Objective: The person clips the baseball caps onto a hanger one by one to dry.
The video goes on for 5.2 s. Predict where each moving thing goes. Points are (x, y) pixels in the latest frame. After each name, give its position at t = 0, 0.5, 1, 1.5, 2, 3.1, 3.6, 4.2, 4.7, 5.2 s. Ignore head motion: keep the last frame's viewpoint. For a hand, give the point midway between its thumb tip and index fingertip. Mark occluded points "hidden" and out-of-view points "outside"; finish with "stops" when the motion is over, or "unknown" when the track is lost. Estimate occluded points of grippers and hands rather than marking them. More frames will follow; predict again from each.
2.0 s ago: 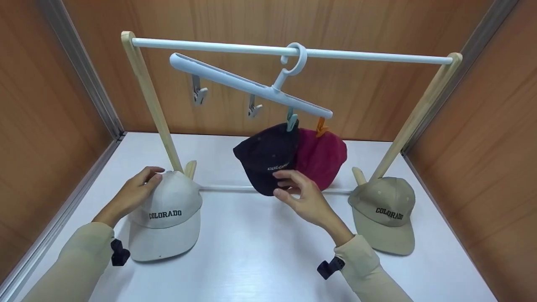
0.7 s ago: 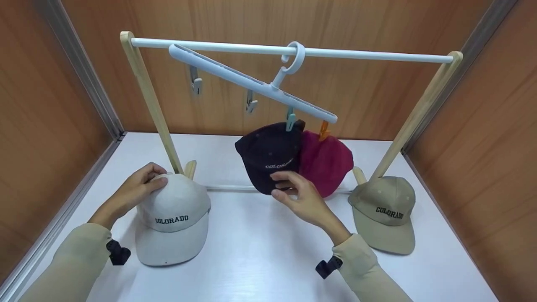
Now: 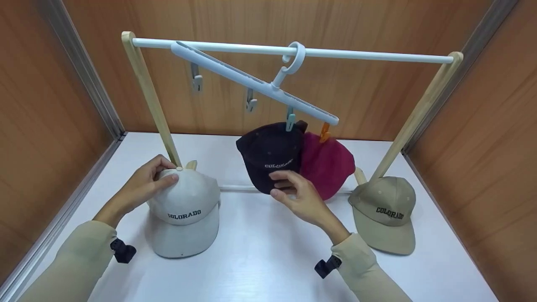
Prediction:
white baseball cap: (185, 212) (186, 212) (190, 209) (200, 206) (213, 204) (229, 203) (237, 199) (240, 192) (243, 186) (246, 176)
left hand: (173, 173) (178, 172) (186, 174) (193, 174) (206, 173) (215, 166) (218, 160) (220, 150) (225, 142) (226, 131)
right hand: (267, 186) (266, 185) (265, 185) (261, 181) (243, 177) (240, 172) (244, 165) (246, 156) (251, 149) (253, 138)

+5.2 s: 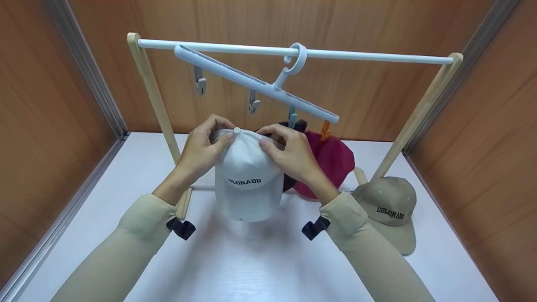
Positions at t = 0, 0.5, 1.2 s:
right hand: (255, 137) (255, 128) (246, 105)

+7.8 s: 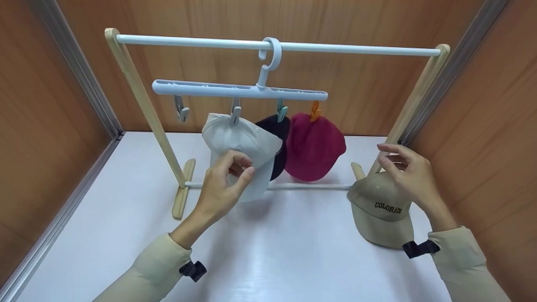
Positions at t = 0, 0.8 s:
left hand: (249, 168) (285, 183)
right hand: (375, 154) (402, 177)

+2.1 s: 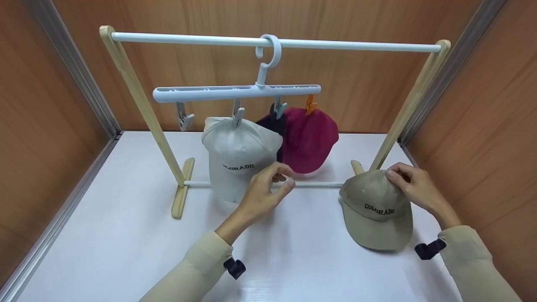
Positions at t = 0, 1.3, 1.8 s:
khaki baseball cap: (377, 210) (328, 213) (307, 218)
right hand: (382, 176) (331, 180) (309, 183)

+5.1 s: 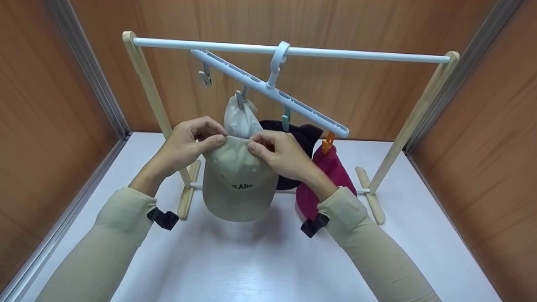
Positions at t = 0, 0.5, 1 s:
khaki baseball cap: (240, 178) (236, 180) (228, 173)
left hand: (221, 138) (216, 135) (208, 123)
right hand: (244, 148) (240, 148) (232, 137)

